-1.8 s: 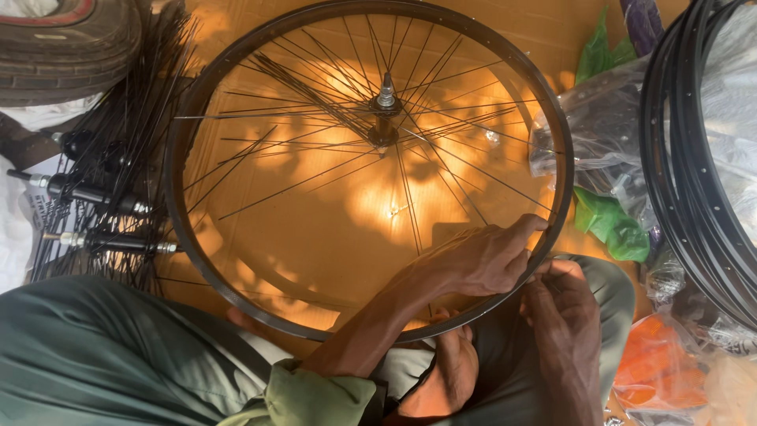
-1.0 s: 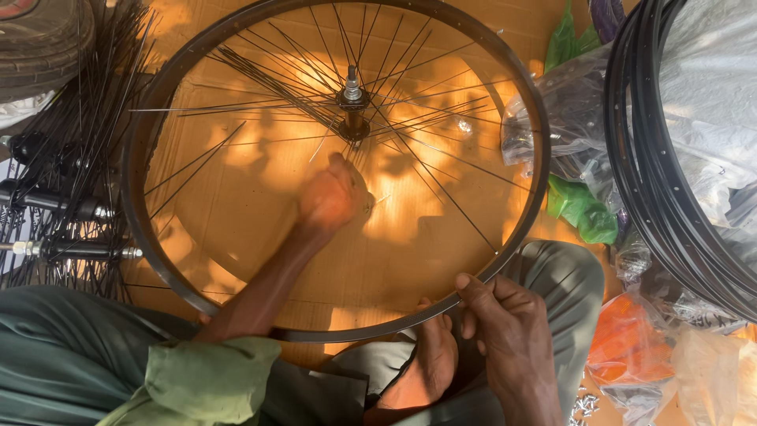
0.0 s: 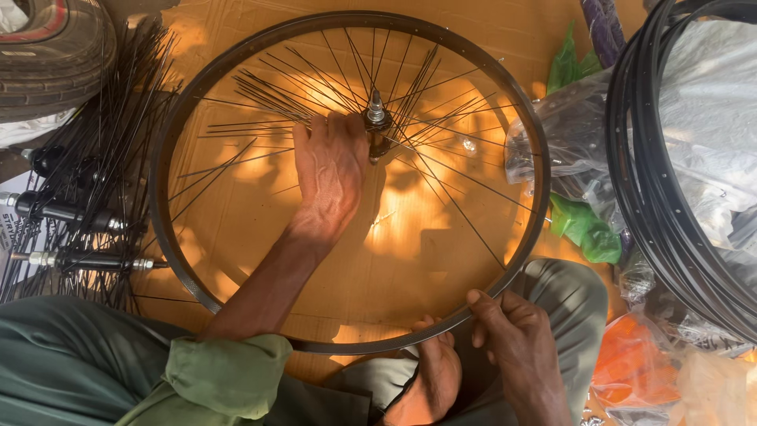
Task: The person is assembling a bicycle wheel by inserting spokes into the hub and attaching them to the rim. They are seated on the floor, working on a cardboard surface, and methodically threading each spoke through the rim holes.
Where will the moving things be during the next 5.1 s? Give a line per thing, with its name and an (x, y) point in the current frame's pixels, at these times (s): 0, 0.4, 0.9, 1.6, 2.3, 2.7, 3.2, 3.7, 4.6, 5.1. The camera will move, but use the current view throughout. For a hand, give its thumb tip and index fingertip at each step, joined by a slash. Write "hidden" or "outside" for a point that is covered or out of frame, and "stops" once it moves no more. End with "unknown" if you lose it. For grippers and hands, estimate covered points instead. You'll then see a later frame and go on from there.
partly laced black bicycle wheel: (355, 166) (362, 163) (344, 175) (321, 195) (325, 199) stops
left hand: (356, 144)/(352, 134) (389, 171)/(378, 148) (324, 128)/(341, 128) (317, 146)/(336, 139) (434, 208)/(393, 207) (477, 240)/(471, 230) (509, 260)/(509, 249) (506, 260)/(502, 255) (511, 265)/(511, 224) (513, 266)/(512, 227)
right hand: (477, 293)/(474, 320) (467, 294)/(473, 314) (526, 254)/(533, 267) (506, 253)/(509, 269) (562, 265)/(561, 253) (558, 270)/(566, 265) (540, 282)/(538, 271) (523, 287)/(529, 282) (522, 285)/(520, 279) (522, 285)/(520, 277)

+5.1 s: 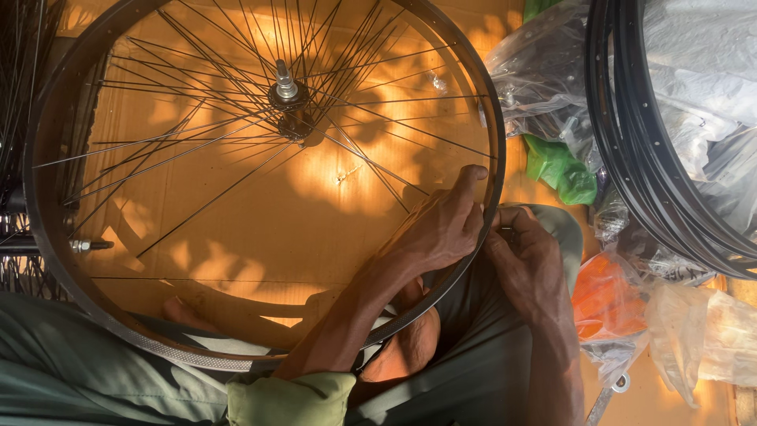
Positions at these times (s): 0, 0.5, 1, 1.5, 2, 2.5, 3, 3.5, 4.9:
left hand: (477, 214)/(476, 173) (465, 210)/(482, 185) (475, 216)/(484, 185) (454, 290)/(432, 280) (477, 204)/(472, 207) (459, 214)/(471, 201) (464, 214)/(471, 200) (461, 215)/(470, 200) (477, 216)/(478, 178)
right hand: (485, 233)/(484, 225) (482, 233)/(483, 228) (486, 232)/(483, 229) (487, 230)/(485, 227) (528, 224)/(523, 218) (522, 228)/(513, 219) (485, 238)/(493, 224) (489, 233)/(494, 225) (483, 234)/(480, 226)

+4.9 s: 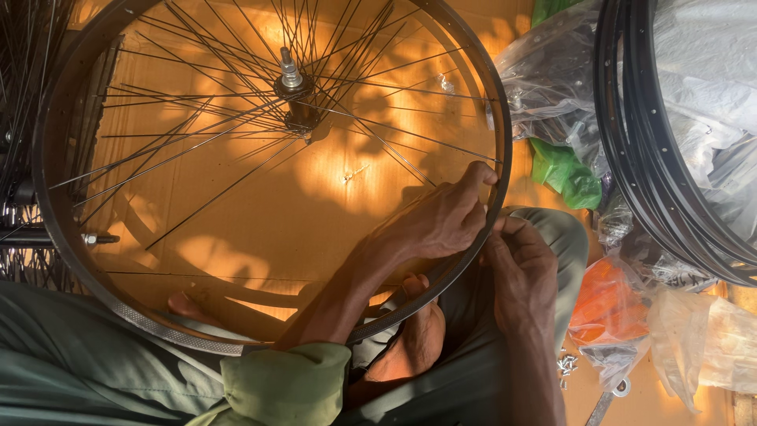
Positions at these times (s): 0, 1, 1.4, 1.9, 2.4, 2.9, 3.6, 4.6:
partly laced black bicycle wheel: (279, 144) (281, 143) (279, 147) (283, 141) (288, 142) (291, 119) (314, 86) (272, 116)
left hand: (482, 217)/(484, 179) (479, 218)/(488, 167) (481, 213)/(493, 164) (477, 216)/(482, 188) (249, 89)/(247, 92) (264, 85)/(268, 54) (278, 10)/(312, 37) (329, 82)/(313, 100)
right hand: (487, 235)/(484, 227) (487, 233)/(484, 227) (486, 232)/(483, 228) (486, 234)/(486, 226) (488, 226)/(481, 224) (460, 224)/(465, 210) (488, 160)/(494, 139) (506, 124)/(493, 126)

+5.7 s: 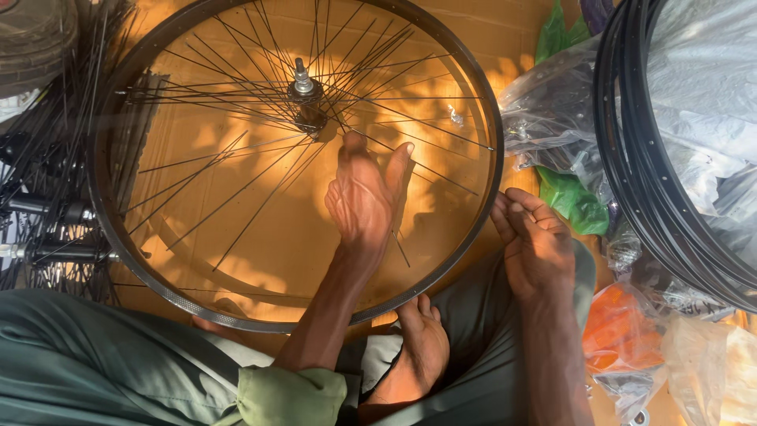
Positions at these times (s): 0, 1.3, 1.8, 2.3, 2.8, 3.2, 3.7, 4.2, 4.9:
left hand: (406, 147)/(360, 144) (465, 190)/(471, 183) (473, 194)/(469, 185) (481, 190)/(465, 181) (478, 188)/(484, 155) (478, 185)/(483, 148) (481, 178)/(457, 173) (484, 186)/(476, 197) (446, 184)/(424, 144)
right hand: (516, 204)/(509, 191) (491, 221)/(497, 212) (491, 214)/(497, 206) (491, 211)/(494, 201) (489, 208)/(493, 196) (490, 205)/(494, 194) (489, 202)/(492, 193) stops

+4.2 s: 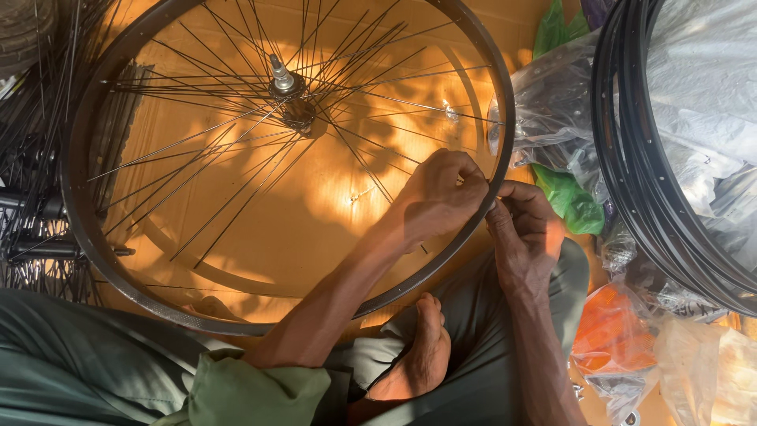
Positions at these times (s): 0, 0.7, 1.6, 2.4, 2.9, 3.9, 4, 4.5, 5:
left hand: (479, 189)/(471, 200) (440, 187)/(417, 146) (454, 176)/(447, 184) (451, 188)/(445, 188) (451, 191)/(441, 190) (466, 184)/(441, 195) (465, 189)/(446, 201) (472, 203)/(467, 200) (473, 203)/(463, 205)
right hand: (489, 202)/(494, 190) (485, 200)/(489, 190) (530, 200)/(522, 191) (482, 230)/(490, 224) (477, 230)/(491, 221) (481, 215)/(484, 203) stops

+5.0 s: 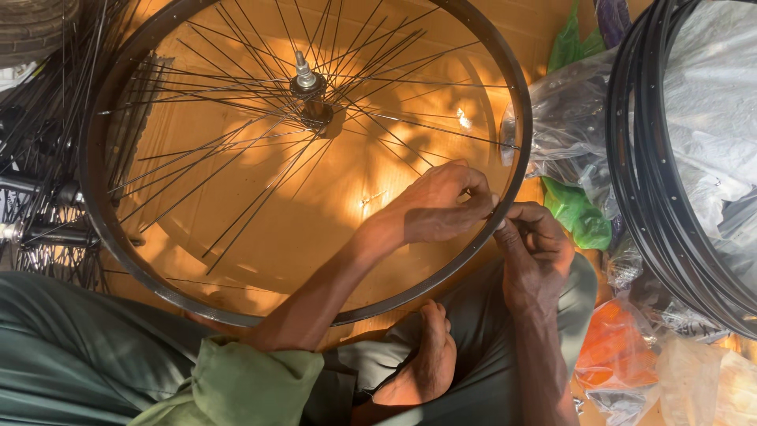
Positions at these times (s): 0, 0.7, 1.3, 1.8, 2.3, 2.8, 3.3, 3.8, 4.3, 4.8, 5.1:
partly laced black bicycle wheel: (307, 138) (313, 148) (315, 142) (315, 142) (310, 132) (335, 133) (309, 139) (311, 130) (314, 134) (320, 114) (311, 120)
left hand: (492, 209)/(480, 210) (482, 212)/(478, 211) (494, 207)/(483, 206) (496, 200)/(485, 202) (329, 165)/(299, 121) (353, 134)/(341, 130) (398, 139)/(382, 136) (346, 58)/(358, 51) (407, 105)/(413, 105) (367, 112)/(366, 103) (329, 116)/(309, 87)
right hand: (499, 219)/(503, 210) (498, 221)/(503, 213) (501, 220)/(505, 212) (501, 219)/(506, 212) (493, 212)/(480, 205) (547, 166)/(522, 161) (513, 194)/(490, 183) (538, 190)/(494, 176) (505, 182)/(500, 171) (519, 184)/(498, 177) (520, 223)/(525, 194)

